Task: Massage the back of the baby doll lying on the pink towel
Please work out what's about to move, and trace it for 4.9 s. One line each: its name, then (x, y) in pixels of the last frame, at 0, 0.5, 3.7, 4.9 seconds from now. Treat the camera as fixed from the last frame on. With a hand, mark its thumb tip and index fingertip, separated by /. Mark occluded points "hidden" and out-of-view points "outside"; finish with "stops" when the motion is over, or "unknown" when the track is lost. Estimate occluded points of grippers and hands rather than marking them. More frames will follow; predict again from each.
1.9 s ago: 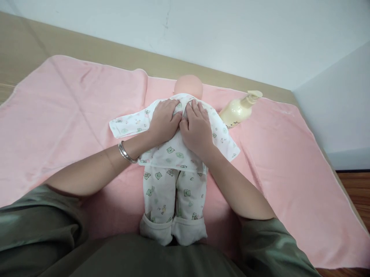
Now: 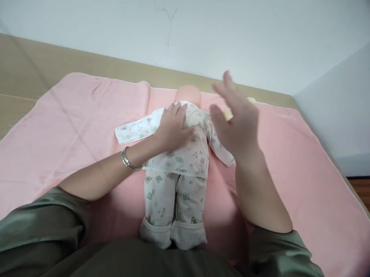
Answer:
right hand: (216, 108)/(208, 87) (238, 89)/(244, 75) (268, 122)/(195, 53) (171, 112)/(207, 59)

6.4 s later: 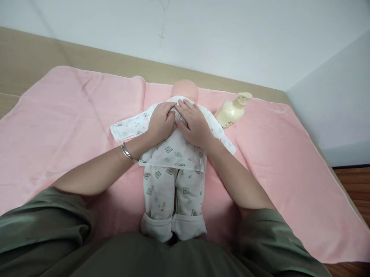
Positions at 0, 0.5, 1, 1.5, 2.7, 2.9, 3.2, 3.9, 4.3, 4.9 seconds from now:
left hand: (172, 111)/(179, 106) (169, 112)/(177, 105) (169, 112)/(176, 106) (169, 108)/(176, 106) (182, 122)/(184, 110) (174, 114)/(179, 104) (175, 116)/(178, 105) (179, 120)/(179, 107) (175, 115)/(175, 103) (175, 115)/(176, 104)
right hand: (177, 119)/(174, 104) (175, 128)/(172, 111) (170, 140)/(171, 120) (176, 127)/(181, 110) (186, 115)/(192, 101) (181, 122)/(186, 110) (182, 120)/(184, 108) (186, 114)/(187, 106) (181, 121)/(185, 111) (181, 118)/(187, 103)

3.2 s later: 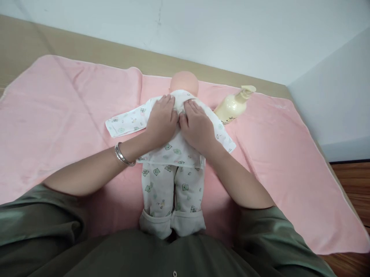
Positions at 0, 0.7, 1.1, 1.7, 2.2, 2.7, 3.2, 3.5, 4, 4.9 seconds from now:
left hand: (174, 110)/(177, 99) (179, 115)/(179, 101) (174, 110)/(174, 97) (174, 109)/(175, 98) (173, 110)/(179, 99) (178, 112)/(180, 101) (178, 112)/(178, 99) (173, 108)/(177, 98) (170, 104)/(175, 98) (171, 105)/(174, 97)
right hand: (182, 115)/(183, 102) (186, 109)/(187, 100) (180, 116)/(185, 105) (181, 113)/(187, 97) (180, 115)/(185, 99) (184, 109)/(191, 96) (184, 111)/(189, 98) (181, 113)/(188, 109) (182, 110)/(184, 97) (181, 112)/(186, 95)

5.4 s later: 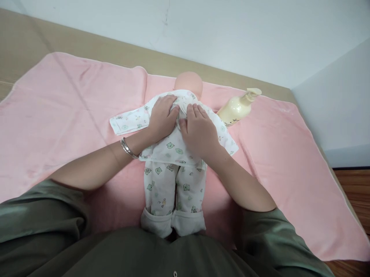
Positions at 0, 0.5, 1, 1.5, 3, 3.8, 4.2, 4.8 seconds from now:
left hand: (175, 106)/(178, 98) (183, 116)/(182, 104) (177, 108)/(180, 99) (178, 107)/(180, 96) (178, 110)/(182, 97) (183, 117)/(188, 103) (177, 108)/(177, 98) (175, 106)/(176, 95)
right hand: (181, 118)/(188, 104) (186, 109)/(193, 96) (183, 117)/(187, 102) (181, 119)/(190, 106) (187, 112)/(189, 97) (187, 112)/(190, 98) (183, 119)/(189, 104) (182, 123)/(190, 108)

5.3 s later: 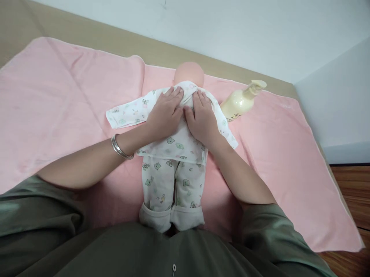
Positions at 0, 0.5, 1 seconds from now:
right hand: (185, 106)/(192, 91) (182, 109)/(184, 92) (183, 108)/(181, 90)

